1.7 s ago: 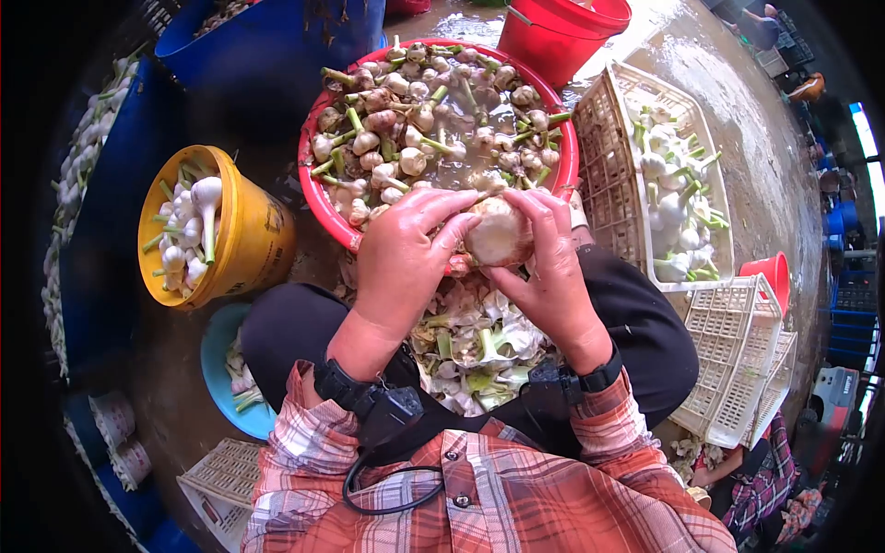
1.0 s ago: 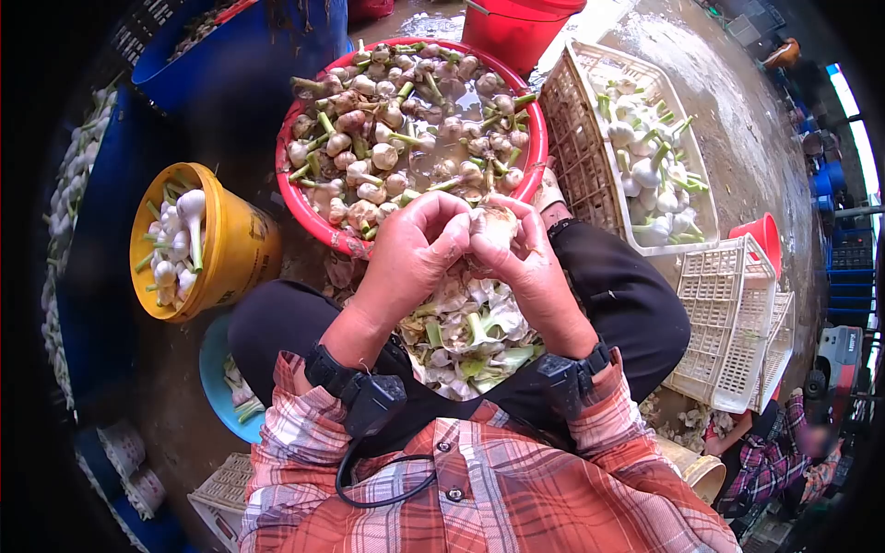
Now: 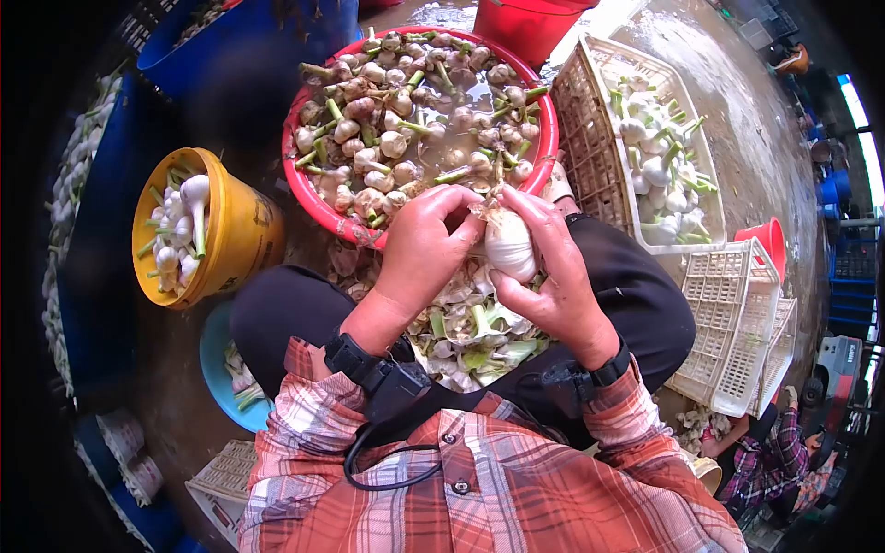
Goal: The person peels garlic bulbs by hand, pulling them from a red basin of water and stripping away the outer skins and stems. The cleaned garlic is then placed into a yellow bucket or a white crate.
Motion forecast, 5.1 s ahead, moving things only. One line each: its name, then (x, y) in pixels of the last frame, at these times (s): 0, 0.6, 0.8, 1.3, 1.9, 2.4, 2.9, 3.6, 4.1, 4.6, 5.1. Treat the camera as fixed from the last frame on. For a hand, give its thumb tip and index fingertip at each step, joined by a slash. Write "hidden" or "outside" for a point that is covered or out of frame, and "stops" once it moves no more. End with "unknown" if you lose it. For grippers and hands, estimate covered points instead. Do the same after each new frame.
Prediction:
large white garlic bulb with green stem: (507, 242) (505, 230) (511, 215) (563, 206) (578, 1) hidden hidden hidden hidden hidden hidden
white garlic bulb with pale green stem: hidden hidden hidden hidden hidden hidden hidden (413, 123) (486, 218) (510, 213) (486, 245)
left hand: (476, 217)/(475, 204) (458, 198)/(466, 188) (448, 187)/(461, 181) (379, 159)/(398, 150) (468, 209)/(484, 201) (385, 161)/(390, 140) (396, 160)/(411, 140) (390, 152)/(384, 121) (454, 203)/(450, 193) (452, 200)/(443, 143) (457, 226)/(457, 212)
right hand: (501, 274)/(509, 196) (484, 248)/(510, 187) (517, 243)/(516, 169) (609, 208)/(547, 180) (616, 10)/(579, 7) (393, 112)/(395, 89) (403, 104)/(407, 90) (421, 121)/(426, 106) (492, 226)/(497, 192) (523, 220)/(513, 180) (481, 288)/(478, 208)

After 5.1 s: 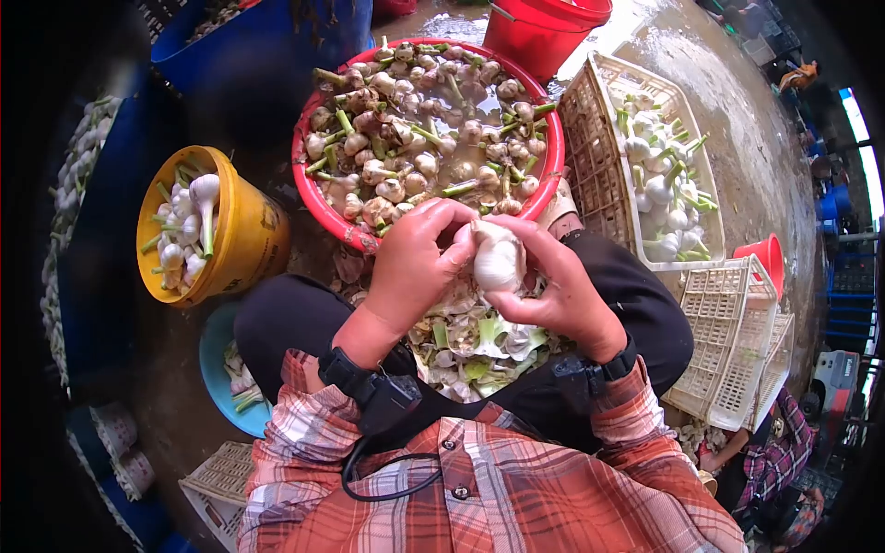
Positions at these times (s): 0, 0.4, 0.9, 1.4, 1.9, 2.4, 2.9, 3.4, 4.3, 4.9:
white garlic bulb with pale green stem: (498, 259) (502, 224) (501, 221) (539, 230) (525, 234) hidden hidden hidden hidden hidden
brown-skinned garlic bulb with green stem: hidden hidden hidden hidden hidden hidden (393, 129) (481, 202) (486, 215) (491, 215)
left hand: (470, 239)/(470, 225) (472, 213)/(473, 205) (444, 194)/(451, 193) (461, 241)/(462, 205) (461, 231)/(459, 233) (403, 194)/(419, 168) (384, 146)/(338, 122) (453, 203)/(458, 171) (455, 212)/(455, 200) (458, 214)/(461, 201)
right hand: (491, 300)/(491, 223) (485, 250)/(523, 209) (487, 236)/(499, 201) (541, 240)/(537, 202) (542, 238)/(500, 186) (381, 87)/(394, 84) (441, 141)/(424, 133) (482, 216)/(493, 181) (480, 240)/(504, 201) (481, 239)/(510, 204)

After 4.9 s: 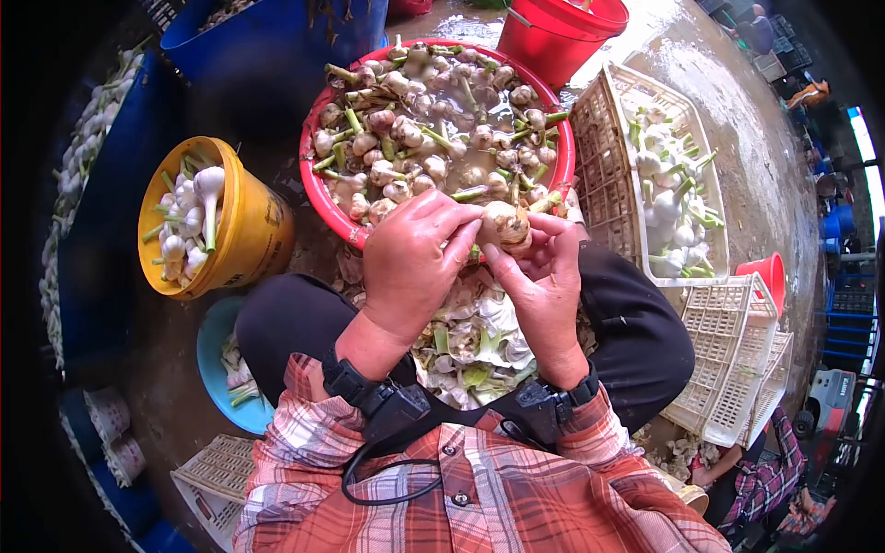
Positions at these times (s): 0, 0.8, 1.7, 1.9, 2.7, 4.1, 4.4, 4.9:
brown-skinned garlic bulb with green stem: (503, 227) (524, 268) (509, 259) (510, 263) (588, 209) (526, 258) (510, 258) (565, 42)
left hand: (470, 224)/(473, 212) (499, 256)/(505, 243) (475, 263)/(487, 240) (469, 259)/(484, 238) (458, 215)/(468, 200) (476, 290)/(486, 274) (495, 244)/(498, 230) (477, 308)/(483, 306)
right hand: (491, 251)/(522, 216) (550, 271)/(537, 231) (488, 276)/(514, 219) (492, 281)/(511, 218) (623, 234)/(612, 226) (547, 310)/(541, 299) (533, 307)/(521, 291) (601, 62)/(592, 54)

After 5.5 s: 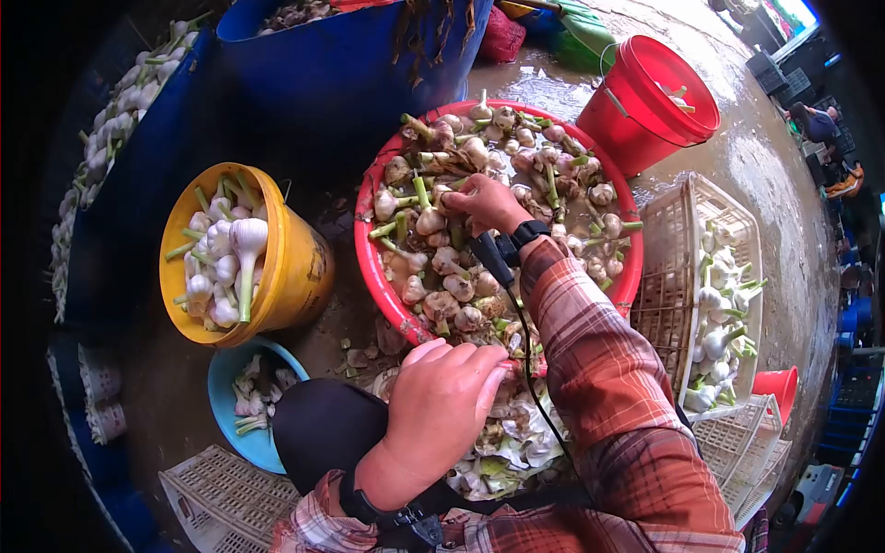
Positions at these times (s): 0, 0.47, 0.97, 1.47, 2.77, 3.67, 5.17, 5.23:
purple-striped garlic bulb: hidden (394, 277) (418, 259) (570, 409) (574, 428) (570, 392) (205, 296) (205, 296)
left hand: (499, 379)/(502, 361) (499, 379)/(510, 353) (495, 386)/(506, 362) (551, 412)/(554, 396) (568, 426)/(578, 410) (567, 424)/(572, 403) (476, 379)/(504, 363) (464, 362)/(487, 345)
right hand: (445, 198)/(462, 200) (419, 258)/(426, 220) (434, 271)/(420, 234) (562, 427)/(588, 390) (564, 470)/(587, 410) (571, 422)/(584, 398) (457, 255)/(445, 223) (445, 244)/(426, 217)

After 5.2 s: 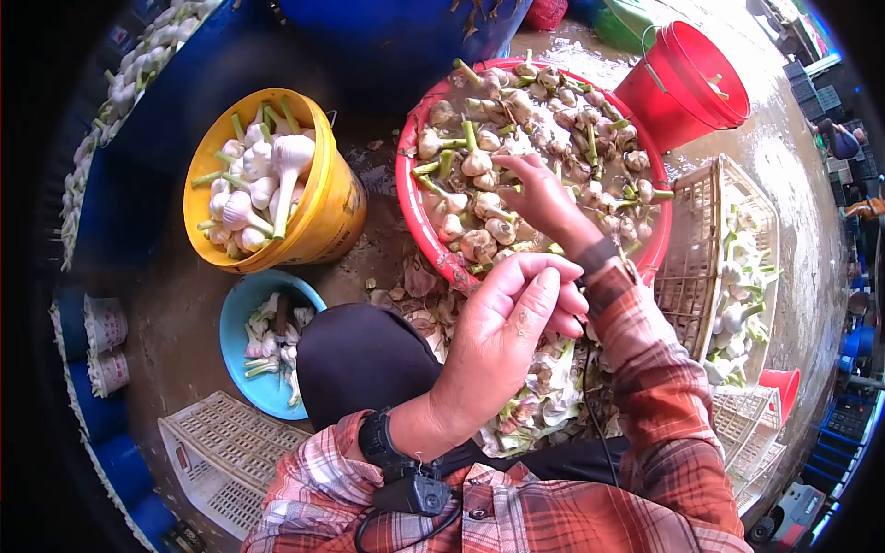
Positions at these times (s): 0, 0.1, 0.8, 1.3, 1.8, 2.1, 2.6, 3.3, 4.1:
cream garlic bulb with green stem: (476, 163) (475, 164) (597, 318) (620, 343) (616, 354) (607, 359) (613, 349) (647, 320) hidden
left hand: (551, 279)/(573, 270) (537, 263)/(555, 253) (590, 318)/(599, 297) (624, 350)/(616, 340) (615, 362)/(631, 347) (607, 362)/(612, 350) (611, 350)/(604, 343) (587, 293)/(600, 280) (582, 362)/(580, 356)
right hand: (504, 192)/(495, 160) (491, 182)/(474, 154) (606, 337)/(610, 306) (634, 367)/(643, 326) (624, 383)/(630, 338) (616, 387)/(617, 344) (610, 379)/(626, 331) (685, 346)/(662, 313) (607, 202)/(609, 192)

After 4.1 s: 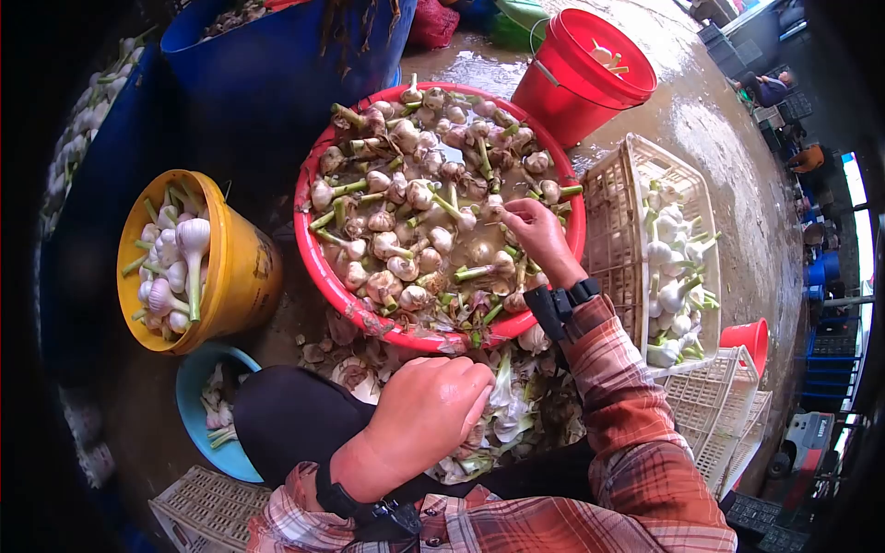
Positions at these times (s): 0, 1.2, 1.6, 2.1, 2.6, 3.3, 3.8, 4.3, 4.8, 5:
small garlic bulb with green stem: hidden (465, 245) (510, 360) (536, 387) (529, 387) (538, 374) (537, 379) (555, 370) (519, 356) (480, 351)
left hand: (484, 394)/(480, 388) (474, 362)/(467, 348) (486, 359)/(488, 344) (508, 380)/(511, 374) (509, 391)/(513, 378) (480, 355)/(486, 340) (516, 391)/(512, 392) (489, 417)/(479, 393) (480, 384)/(495, 352) (461, 362)/(462, 323)
right hand: (502, 216)/(505, 204) (459, 231)/(468, 230) (506, 377)/(509, 336) (533, 399)/(532, 358) (531, 400)/(533, 363) (541, 395)/(562, 340) (542, 402)/(558, 347) (582, 378)/(568, 345) (550, 353)/(535, 323) (494, 359)/(504, 345)

